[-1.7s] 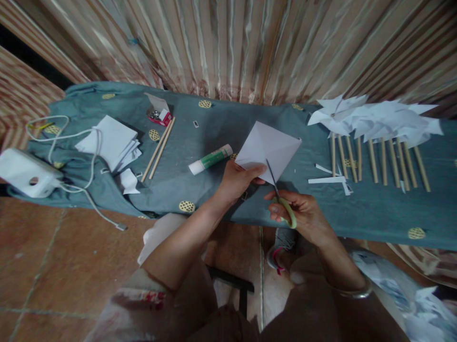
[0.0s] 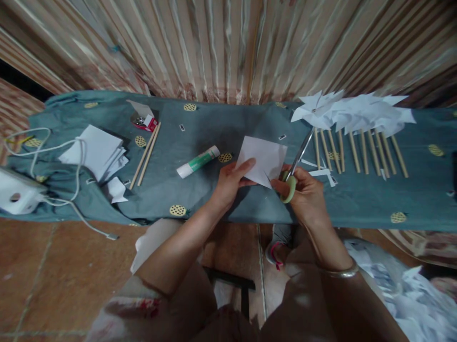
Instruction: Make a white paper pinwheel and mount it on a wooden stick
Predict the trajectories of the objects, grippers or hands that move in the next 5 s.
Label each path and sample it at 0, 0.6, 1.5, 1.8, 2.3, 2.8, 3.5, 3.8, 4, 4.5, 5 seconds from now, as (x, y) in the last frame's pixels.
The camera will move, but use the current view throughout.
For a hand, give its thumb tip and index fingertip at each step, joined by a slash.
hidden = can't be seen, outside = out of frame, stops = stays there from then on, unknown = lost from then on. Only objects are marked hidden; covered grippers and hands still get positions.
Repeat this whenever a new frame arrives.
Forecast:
white paper square: (261, 161) (265, 159) (263, 173) (264, 170) (260, 162) (237, 145) (239, 146) stops
green-handled scissors: (294, 168) (298, 167) (309, 161) (306, 161) (298, 165) (266, 192) (256, 200) (256, 197) stops
left hand: (257, 160)/(257, 164) (259, 166)/(258, 164) (260, 184)/(258, 180) (258, 177)/(256, 178) (257, 163)/(254, 162) (234, 146)/(233, 145) (234, 146)/(234, 145) (237, 148)/(237, 148) stops
right hand: (271, 181)/(278, 175) (274, 181)/(281, 172) (282, 172)/(290, 162) (280, 176)/(288, 166) (272, 176)/(279, 171) (262, 198)/(254, 196) (249, 211)/(247, 205) (248, 210)/(246, 203) stops

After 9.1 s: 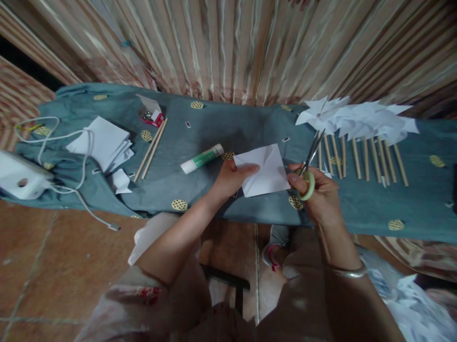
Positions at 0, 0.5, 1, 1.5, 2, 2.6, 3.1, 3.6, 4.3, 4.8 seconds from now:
white paper square: (262, 170) (265, 170) (270, 179) (279, 177) (294, 164) (262, 154) (240, 136) (249, 141) stops
green-handled scissors: (308, 164) (305, 167) (311, 164) (318, 162) (340, 159) (304, 157) (264, 196) (262, 191) stops
left hand: (261, 168)/(258, 166) (265, 171)/(263, 173) (266, 182)/(262, 186) (266, 182)/(265, 183) (262, 165)/(261, 171) (262, 161)/(256, 165) (243, 142)/(239, 146) (249, 148)/(246, 153) stops
right hand: (286, 175)/(290, 170) (280, 180)/(288, 171) (284, 175)/(293, 167) (290, 172)/(300, 166) (309, 164)/(320, 160) (281, 160)/(284, 162) (254, 206)/(251, 202) (253, 199)/(251, 199) stops

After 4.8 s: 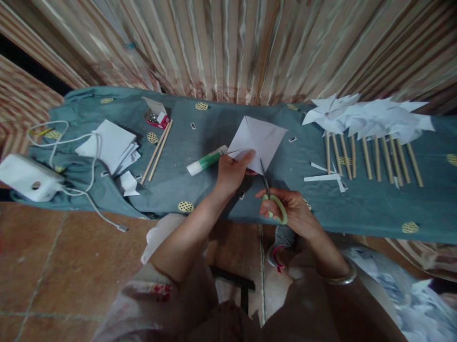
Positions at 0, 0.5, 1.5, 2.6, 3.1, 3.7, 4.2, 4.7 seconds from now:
white paper square: (256, 143) (258, 146) (259, 145) (261, 148) (262, 149) (261, 151) (255, 149) (266, 162)
green-handled scissors: (269, 193) (269, 191) (270, 190) (272, 190) (272, 191) (273, 191) (287, 193) (309, 179)
left hand: (255, 151)/(254, 155) (259, 152)/(255, 158) (259, 156)/(257, 160) (262, 158)/(258, 161) (262, 159)/(258, 164) (261, 159)/(259, 163) (256, 159)/(255, 158) (263, 171)/(261, 168)
right hand: (259, 204)/(258, 199) (257, 203)/(259, 198) (259, 201)/(261, 197) (260, 202)/(262, 197) (261, 200)/(263, 199) (260, 200)/(262, 199) (276, 202)/(283, 193) (311, 189)/(320, 179)

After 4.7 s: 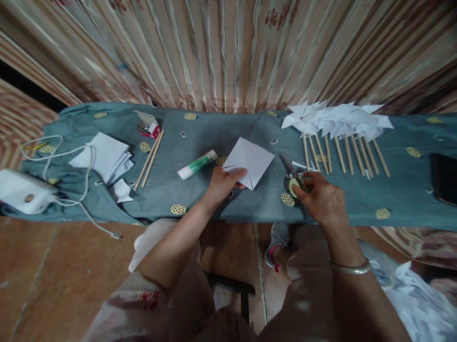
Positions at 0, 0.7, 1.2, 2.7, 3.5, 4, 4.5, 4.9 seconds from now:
white paper square: (248, 162) (253, 179) stops
green-handled scissors: (291, 177) (300, 176) (305, 179) stops
green and white glue stick: (199, 164) (199, 164) (199, 164) (241, 188) (291, 169) (283, 161) (273, 167) (271, 167)
white glue stick cap: (184, 173) (184, 173) (184, 173) (222, 196) (203, 166) stops
left hand: (247, 171)/(247, 169) (242, 179)/(244, 164) (254, 208)/(253, 185) (239, 198)/(237, 192) (209, 169)/(210, 155) (255, 207)/(259, 185) (257, 212)/(258, 188) (257, 212)/(258, 188)
right hand: (294, 185)/(301, 176) (304, 177)/(306, 171) (263, 193)/(256, 182) (240, 193)/(234, 185) (286, 167)/(287, 168) (269, 166)/(274, 174) (259, 177)/(264, 175) (257, 178)/(264, 176)

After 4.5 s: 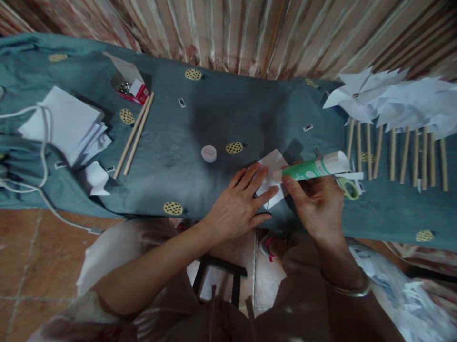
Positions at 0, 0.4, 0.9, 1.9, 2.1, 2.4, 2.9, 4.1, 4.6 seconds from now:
green and white glue stick: (311, 169) (307, 169) (306, 168) (302, 167) (301, 166) (298, 167) (296, 171) (303, 176) (316, 171)
right hand: (284, 178)/(289, 174) (280, 178)/(287, 174) (279, 178)/(286, 176) (277, 177)/(285, 174) (276, 177)/(285, 177) (273, 178)/(281, 178) (272, 183)/(283, 182) (277, 187)/(286, 186) (293, 177)/(294, 176)

